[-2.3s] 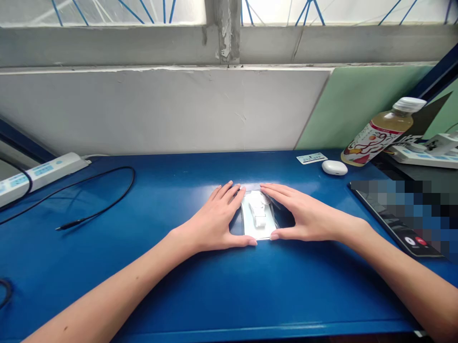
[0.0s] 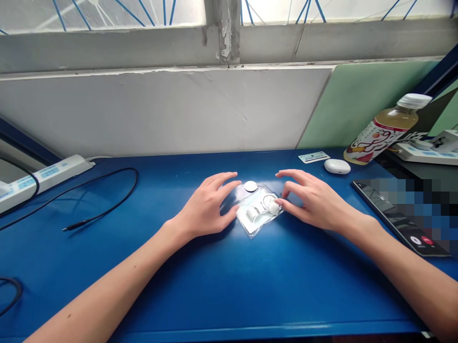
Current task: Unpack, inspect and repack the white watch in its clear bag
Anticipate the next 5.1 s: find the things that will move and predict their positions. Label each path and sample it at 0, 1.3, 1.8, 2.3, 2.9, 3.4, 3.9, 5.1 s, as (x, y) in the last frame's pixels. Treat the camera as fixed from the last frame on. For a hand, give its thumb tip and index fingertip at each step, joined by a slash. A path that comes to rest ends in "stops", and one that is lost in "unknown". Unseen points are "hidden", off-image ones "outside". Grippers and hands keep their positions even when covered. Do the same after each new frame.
clear plastic bag with white card insert: (258, 211) (260, 210) (260, 210) (260, 210) (263, 201) (260, 210) (261, 213) (260, 214)
left hand: (239, 208)/(244, 186) (251, 233)/(245, 195) (250, 235)/(243, 195) (249, 229)/(243, 196) (248, 207)/(250, 206) (249, 201)/(249, 198) (254, 230)/(252, 198) (253, 232)/(247, 199)
right hand: (279, 201)/(283, 200) (283, 233)/(274, 196) (282, 235)/(276, 197) (281, 233)/(275, 198) (280, 206)/(268, 201) (280, 197)/(275, 197) (278, 212)/(268, 195) (271, 227)/(272, 206)

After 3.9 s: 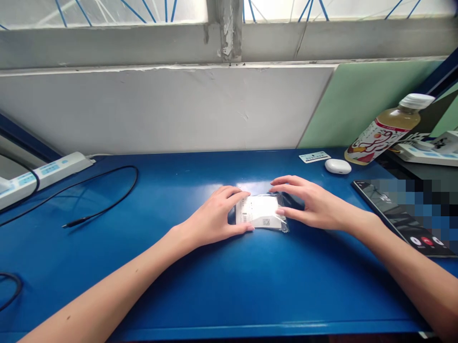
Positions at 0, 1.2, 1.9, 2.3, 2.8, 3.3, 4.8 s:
left hand: (253, 229)/(252, 197) (253, 231)/(247, 199) (255, 226)/(248, 201) (255, 225)/(247, 203) (253, 226)/(246, 206) (255, 233)/(250, 197) (251, 222)/(253, 199)
right hand: (278, 211)/(268, 194) (271, 226)/(272, 205) (280, 207)/(264, 205) (280, 207)/(262, 205) (286, 208)/(264, 199) (283, 215)/(270, 204) (290, 210)/(285, 202)

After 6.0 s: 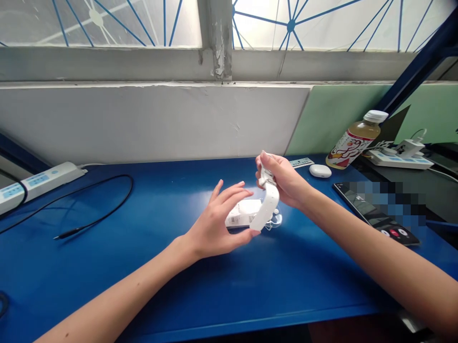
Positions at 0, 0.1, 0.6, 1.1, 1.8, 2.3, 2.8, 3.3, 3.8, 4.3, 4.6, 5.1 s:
white wristwatch: (268, 185) (261, 181) (249, 189) (242, 179) (259, 158) (242, 181) (246, 188) (245, 187) (235, 180) (257, 206) (272, 195) (273, 195)
left hand: (255, 231)/(256, 195) (259, 237)/(264, 203) (260, 206)/(272, 209) (248, 199)/(262, 208) (254, 198)/(265, 201) (256, 202)/(260, 206) (261, 206)/(269, 215) (254, 198)/(264, 213) (234, 195)/(237, 196) (253, 215)/(257, 203) (252, 224)/(253, 200) (248, 217)/(244, 200)
right hand: (260, 151)/(262, 169) (249, 148)/(253, 165) (242, 163)/(239, 182) (245, 158)/(227, 173) (259, 142)/(243, 147) (235, 175)/(226, 178) (242, 170)/(225, 173) (246, 163)/(227, 171) (257, 162)/(242, 161) (267, 204)/(261, 201) (281, 194)/(274, 192) (279, 194)/(274, 190)

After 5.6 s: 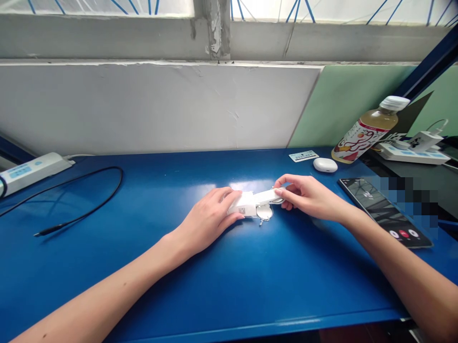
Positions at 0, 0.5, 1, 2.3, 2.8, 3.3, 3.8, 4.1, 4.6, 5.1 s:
left hand: (241, 214)/(242, 197) (243, 217)/(246, 199) (243, 218)/(246, 200) (243, 220)/(245, 201) (243, 220)/(246, 202) (243, 219)/(246, 201) (243, 219)/(247, 201) (243, 219)/(246, 201) (243, 220)/(246, 202) (244, 219)/(247, 209)
right hand: (276, 192)/(276, 196) (271, 199)/(267, 193) (267, 210)/(257, 207) (273, 201)/(271, 208) (265, 214)/(257, 206) (261, 216)/(255, 213) (261, 216)/(253, 213) (262, 211)/(251, 213) (260, 215)/(252, 214) (256, 223)/(254, 224)

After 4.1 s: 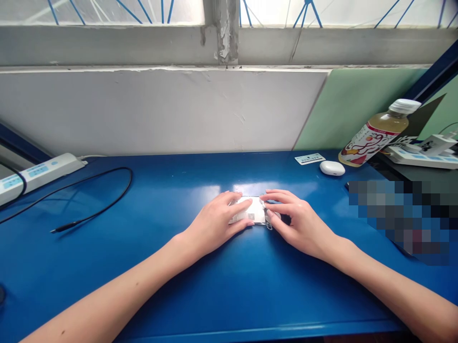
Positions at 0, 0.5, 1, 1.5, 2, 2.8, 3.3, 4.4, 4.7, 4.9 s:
clear plastic bag with white card insert: (253, 211) (252, 211) (251, 213) (250, 209) (257, 208) (258, 217) (264, 215) (259, 216) stops
left hand: (250, 221)/(252, 203) (250, 221)/(253, 203) (251, 220)/(254, 211) (250, 223)/(253, 202) (258, 222)/(261, 197) (261, 213)/(261, 210) (235, 199)/(236, 199) (254, 245)/(250, 195) stops
right hand: (269, 213)/(258, 215) (268, 217)/(259, 215) (263, 225)/(261, 225) (281, 200)/(265, 200) (279, 202)/(266, 192) (272, 198)/(266, 202) (273, 192)/(269, 197) (273, 251)/(262, 187) (276, 246)/(262, 186) (276, 246)/(262, 187)

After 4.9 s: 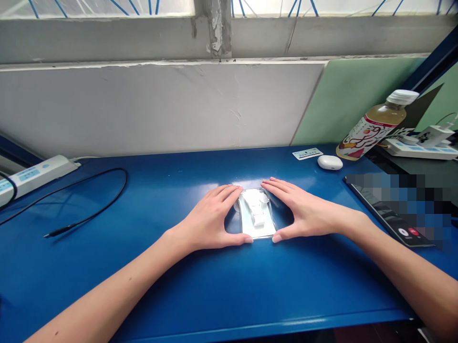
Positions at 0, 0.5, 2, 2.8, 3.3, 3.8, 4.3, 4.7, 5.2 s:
clear plastic bag with white card insert: (257, 213) (257, 213) (257, 213) (257, 213) (257, 213) (257, 213) (254, 197) (257, 209) (256, 209)
left hand: (253, 242)/(248, 191) (252, 242)/(248, 192) (246, 227)/(237, 190) (246, 229)/(236, 191) (246, 228)/(236, 190) (246, 225)/(237, 189) (240, 203)/(240, 196) (245, 221)/(245, 191) (247, 228)/(244, 194)
right hand: (275, 243)/(260, 184) (276, 242)/(261, 183) (278, 226)/(266, 188) (279, 227)/(265, 191) (278, 226)/(265, 188) (278, 225)/(263, 186) (277, 196)/(264, 194) (269, 196)/(266, 192) (275, 226)/(265, 192)

